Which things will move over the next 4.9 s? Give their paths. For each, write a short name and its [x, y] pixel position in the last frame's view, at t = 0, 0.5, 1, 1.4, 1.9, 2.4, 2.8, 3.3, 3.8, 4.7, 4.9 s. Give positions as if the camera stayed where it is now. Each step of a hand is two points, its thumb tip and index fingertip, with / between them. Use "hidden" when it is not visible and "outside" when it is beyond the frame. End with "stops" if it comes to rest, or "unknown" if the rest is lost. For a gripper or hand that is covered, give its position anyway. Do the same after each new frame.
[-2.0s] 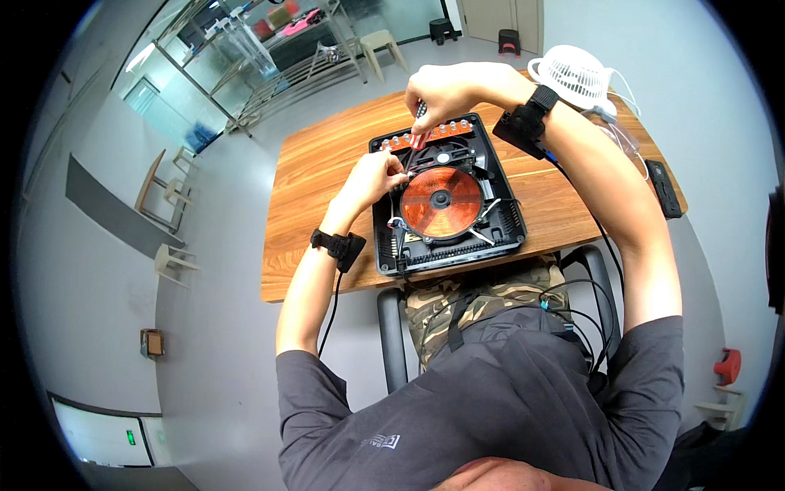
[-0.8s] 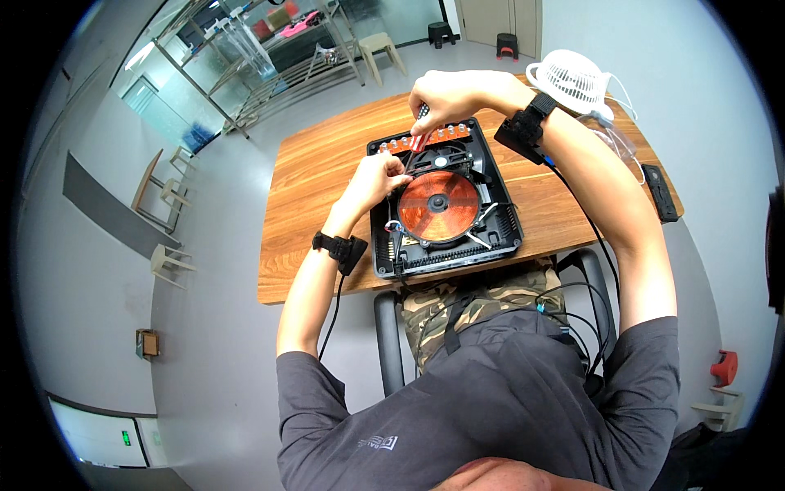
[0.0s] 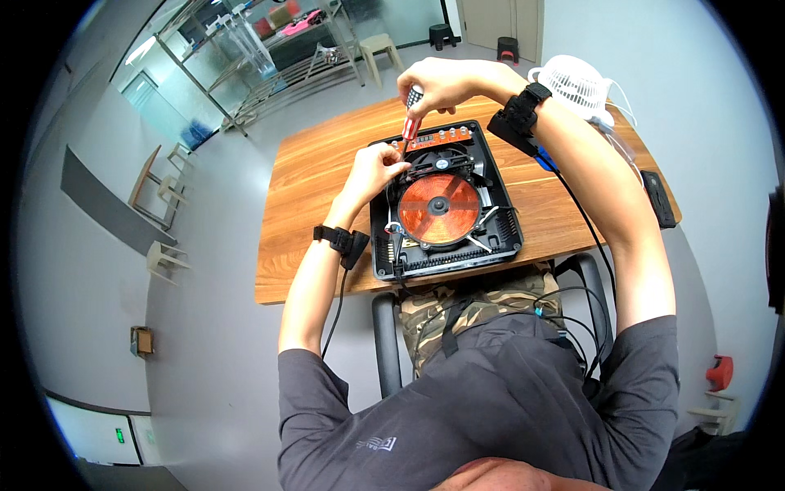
left hand: [408, 167]/[396, 164] [404, 178]/[399, 164] [404, 187]/[404, 178] [404, 185]/[404, 177] [400, 187]/[412, 180] [399, 186]/[411, 180] [398, 187]/[409, 182] [400, 186]/[408, 181] stops
right hand: [412, 119]/[415, 104] [403, 115]/[407, 96] [401, 124]/[403, 105] [398, 126]/[400, 107] [395, 124]/[398, 104] [394, 121]/[407, 110] [380, 120]/[410, 116] [400, 118]/[396, 114] [414, 117]/[398, 95] [411, 140]/[404, 115] [392, 121]/[413, 123]

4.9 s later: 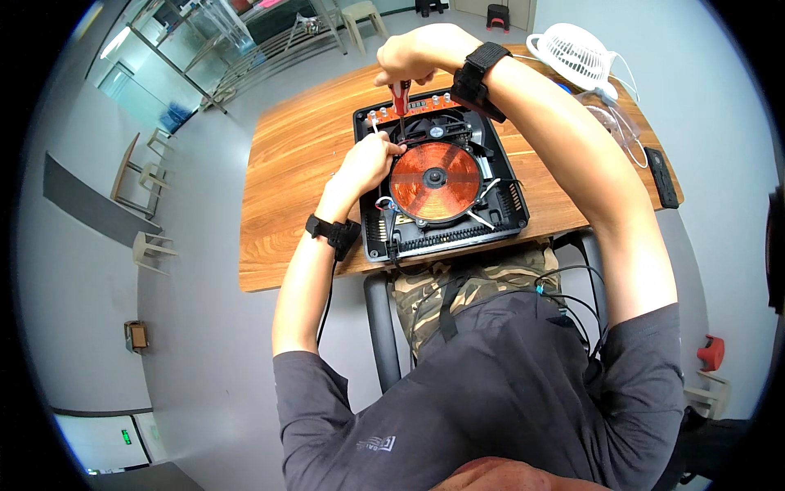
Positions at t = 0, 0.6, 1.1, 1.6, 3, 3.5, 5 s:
right hand: [381, 84]/[404, 87] [381, 98]/[380, 85] [392, 104]/[381, 68] [386, 72]/[400, 75] [393, 91]/[392, 75] [377, 84]/[395, 79] [393, 87]/[400, 70]

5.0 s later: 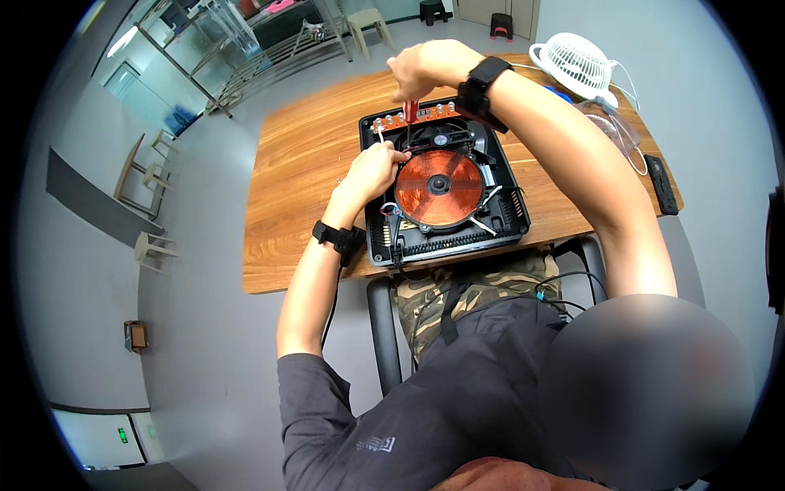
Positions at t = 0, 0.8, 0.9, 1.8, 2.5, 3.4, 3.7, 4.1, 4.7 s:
left hand: [401, 160]/[404, 158] [403, 158]/[406, 155] [403, 159]/[407, 156] [399, 160]/[405, 156] [398, 162]/[407, 158] [327, 197]/[325, 190] [335, 197]/[330, 194] [323, 221]/[315, 221] [328, 225]/[321, 225]
right hand: [399, 93]/[406, 77] [401, 109]/[395, 87] [390, 94]/[408, 86] [393, 98]/[410, 85] [397, 108]/[405, 95] [401, 114]/[409, 100] stops

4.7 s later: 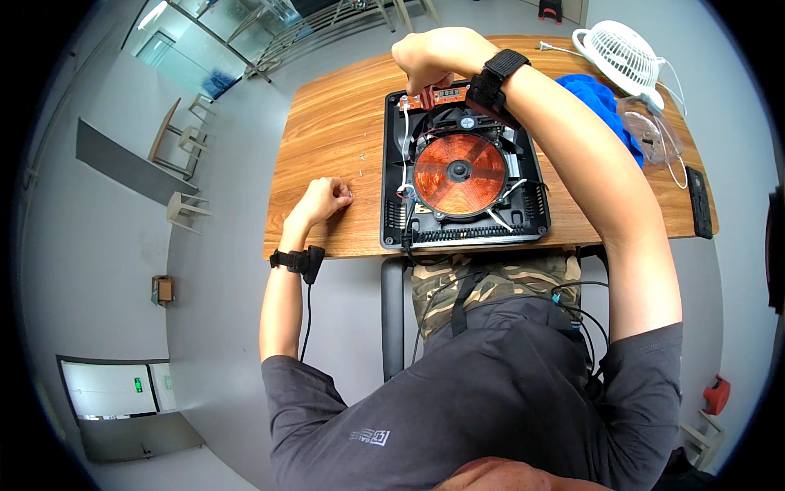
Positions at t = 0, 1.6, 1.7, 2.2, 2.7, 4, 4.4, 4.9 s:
red and white handled screwdriver: [427, 97] [371, 119] [376, 119] [377, 123] [380, 123] [387, 116] stops
left hand: [351, 200]/[344, 198] [374, 164]/[376, 136] [377, 164]/[379, 134] [379, 164]/[379, 136] [382, 163]/[381, 136] [389, 157]/[393, 123] stops
right hand: [422, 91]/[432, 80] [365, 110]/[388, 92] [368, 110]/[390, 93] [370, 114]/[392, 96] [374, 114]/[397, 97] [378, 109]/[404, 89] stops

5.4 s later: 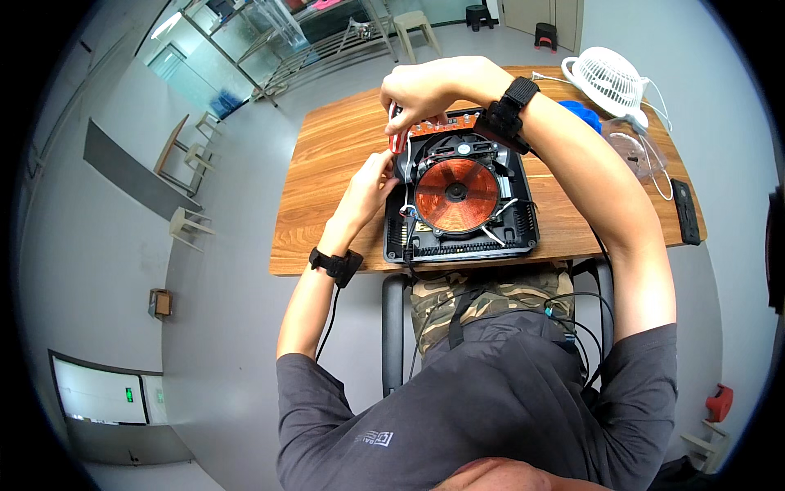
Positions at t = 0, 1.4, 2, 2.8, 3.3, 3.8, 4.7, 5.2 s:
red and white handled screwdriver: [396, 140] [396, 139] [402, 140] [415, 127] [502, 78] [502, 89] [499, 91] [495, 92]
left hand: [397, 183]/[397, 151] [395, 182]/[398, 150] [399, 183]/[399, 152] [406, 182]/[402, 142] [459, 144]/[467, 119] [466, 148]/[467, 126] stops
right hand: [391, 131]/[413, 117] [391, 129]/[415, 118] [391, 131]/[419, 120] [408, 115]/[434, 106] [498, 67]/[516, 62] [498, 77]/[514, 73] [495, 79]/[509, 72] [489, 83]/[493, 64]

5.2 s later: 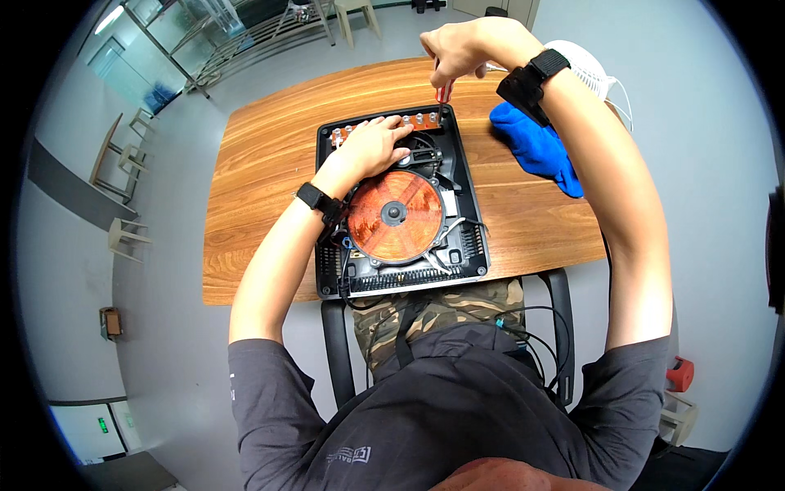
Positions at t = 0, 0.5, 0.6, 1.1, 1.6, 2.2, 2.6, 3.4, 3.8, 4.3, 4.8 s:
right hand: [437, 81]/[444, 58] [414, 62]/[437, 73] [399, 59]/[432, 64] [410, 58]/[438, 54] [431, 73]/[439, 62] [430, 76]/[440, 64] [432, 64]/[448, 53] [443, 80]/[448, 59] [431, 56]/[461, 58] [435, 72]/[455, 70] [449, 85]/[451, 67]

